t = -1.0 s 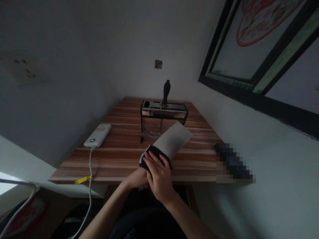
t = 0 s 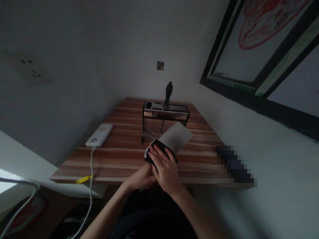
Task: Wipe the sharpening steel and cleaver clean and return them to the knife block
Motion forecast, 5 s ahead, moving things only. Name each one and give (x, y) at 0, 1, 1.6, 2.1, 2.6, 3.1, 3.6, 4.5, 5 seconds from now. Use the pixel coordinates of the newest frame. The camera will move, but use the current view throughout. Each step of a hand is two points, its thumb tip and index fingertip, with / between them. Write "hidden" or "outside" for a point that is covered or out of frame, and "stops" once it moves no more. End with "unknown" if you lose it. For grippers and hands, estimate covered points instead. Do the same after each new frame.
steel cleaver: (168, 146) (166, 150) (164, 151) (168, 145) (169, 144) (170, 144) (162, 155) (166, 149) (162, 154)
black cleaning cloth: (160, 151) (180, 128) (177, 136) (156, 156) (156, 156) (158, 154) (171, 140) (182, 128) (170, 142)
right hand: (154, 164)/(147, 152) (181, 135)/(177, 124) (172, 146)/(166, 135) (151, 168)/(144, 155) (150, 169)/(143, 156) (152, 168)/(144, 155) (166, 151)/(159, 140) (180, 136)/(175, 126) (164, 153)/(158, 143)

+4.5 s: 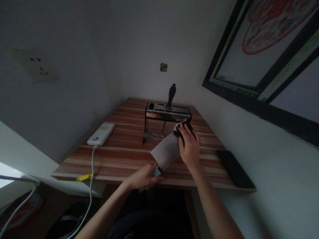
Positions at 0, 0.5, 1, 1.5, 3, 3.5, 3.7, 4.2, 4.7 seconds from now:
steel cleaver: (167, 151) (162, 156) (166, 151) (170, 146) (167, 151) (167, 151) (165, 152) (172, 145) (169, 148)
black cleaning cloth: (183, 129) (171, 144) (157, 159) (158, 157) (183, 129) (185, 133) (179, 138) (160, 155) (157, 159)
right hand: (181, 138)/(177, 128) (165, 154)/(159, 144) (151, 171)/(144, 159) (152, 170)/(145, 157) (184, 136)/(181, 124) (180, 143)/(176, 132) (174, 149)/(169, 138) (154, 169)/(147, 157) (152, 172)/(145, 159)

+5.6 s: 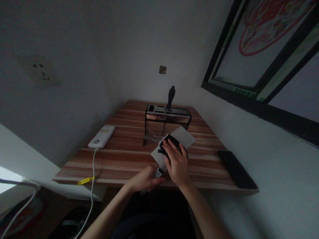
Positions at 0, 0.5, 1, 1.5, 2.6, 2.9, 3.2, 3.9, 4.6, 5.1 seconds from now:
steel cleaver: (163, 157) (167, 153) (167, 152) (164, 155) (170, 147) (173, 144) (163, 155) (168, 152) (164, 156) (170, 149)
black cleaning cloth: (172, 145) (184, 131) (183, 132) (176, 141) (159, 159) (165, 151) (170, 146) (184, 130) (176, 145) (157, 161)
left hand: (164, 180)/(162, 178) (164, 181)/(159, 181) (163, 182)/(158, 181) (164, 181)/(159, 181) (155, 183)/(159, 181) (161, 180)/(160, 179) (164, 180)/(162, 178) (164, 181)/(159, 181) (164, 181)/(160, 181) (151, 184)/(153, 184)
right hand: (167, 156)/(161, 146) (182, 140)/(177, 130) (184, 137)/(181, 126) (170, 152)/(164, 140) (154, 173)/(146, 160) (159, 163)/(152, 152) (164, 157)/(159, 146) (183, 139)/(179, 129) (170, 157)/(165, 145) (151, 175)/(145, 161)

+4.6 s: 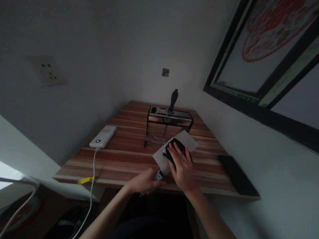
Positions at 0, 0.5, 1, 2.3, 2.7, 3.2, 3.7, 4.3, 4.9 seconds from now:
steel cleaver: (165, 158) (171, 151) (170, 150) (169, 155) (168, 156) (172, 148) (171, 150) (174, 145) (167, 154)
black cleaning cloth: (177, 148) (157, 163) (158, 162) (185, 134) (183, 138) (163, 157) (159, 162) (166, 152) (183, 132)
left hand: (164, 184)/(160, 184) (151, 187)/(153, 187) (153, 185)/(155, 188) (164, 183)/(159, 183) (164, 184)/(159, 183) (157, 185)/(158, 184) (154, 185)/(155, 188) (162, 182)/(161, 181) (164, 183)/(159, 183)
right hand: (171, 160)/(167, 148) (152, 177)/(146, 162) (153, 176)/(146, 162) (183, 142)/(181, 132) (178, 148)/(174, 138) (156, 169)/(151, 157) (153, 175)/(147, 161) (161, 165)/(154, 153) (181, 141)/(177, 131)

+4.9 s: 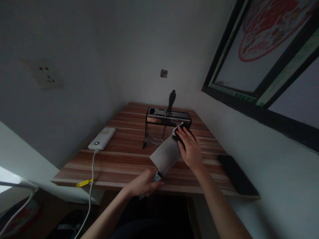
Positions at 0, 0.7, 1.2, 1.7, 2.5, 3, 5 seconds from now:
steel cleaver: (166, 155) (164, 158) hidden hidden (165, 156) (168, 156) (155, 59)
black cleaning cloth: (181, 133) (177, 141) (157, 164) (159, 164) (184, 135) (205, 140) (193, 166)
right hand: (179, 142)/(175, 132) (170, 151)/(166, 141) (151, 177)/(144, 163) (153, 178)/(145, 164) (178, 147)/(174, 136) (211, 140)/(209, 132) (196, 149)/(194, 146)

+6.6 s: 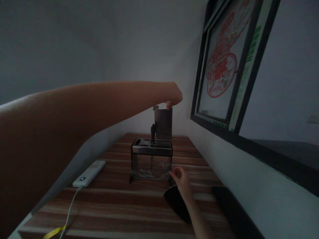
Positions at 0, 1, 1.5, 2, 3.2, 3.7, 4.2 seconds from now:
steel cleaver: (164, 120) (162, 131) (161, 135) (162, 141) (160, 157) stops

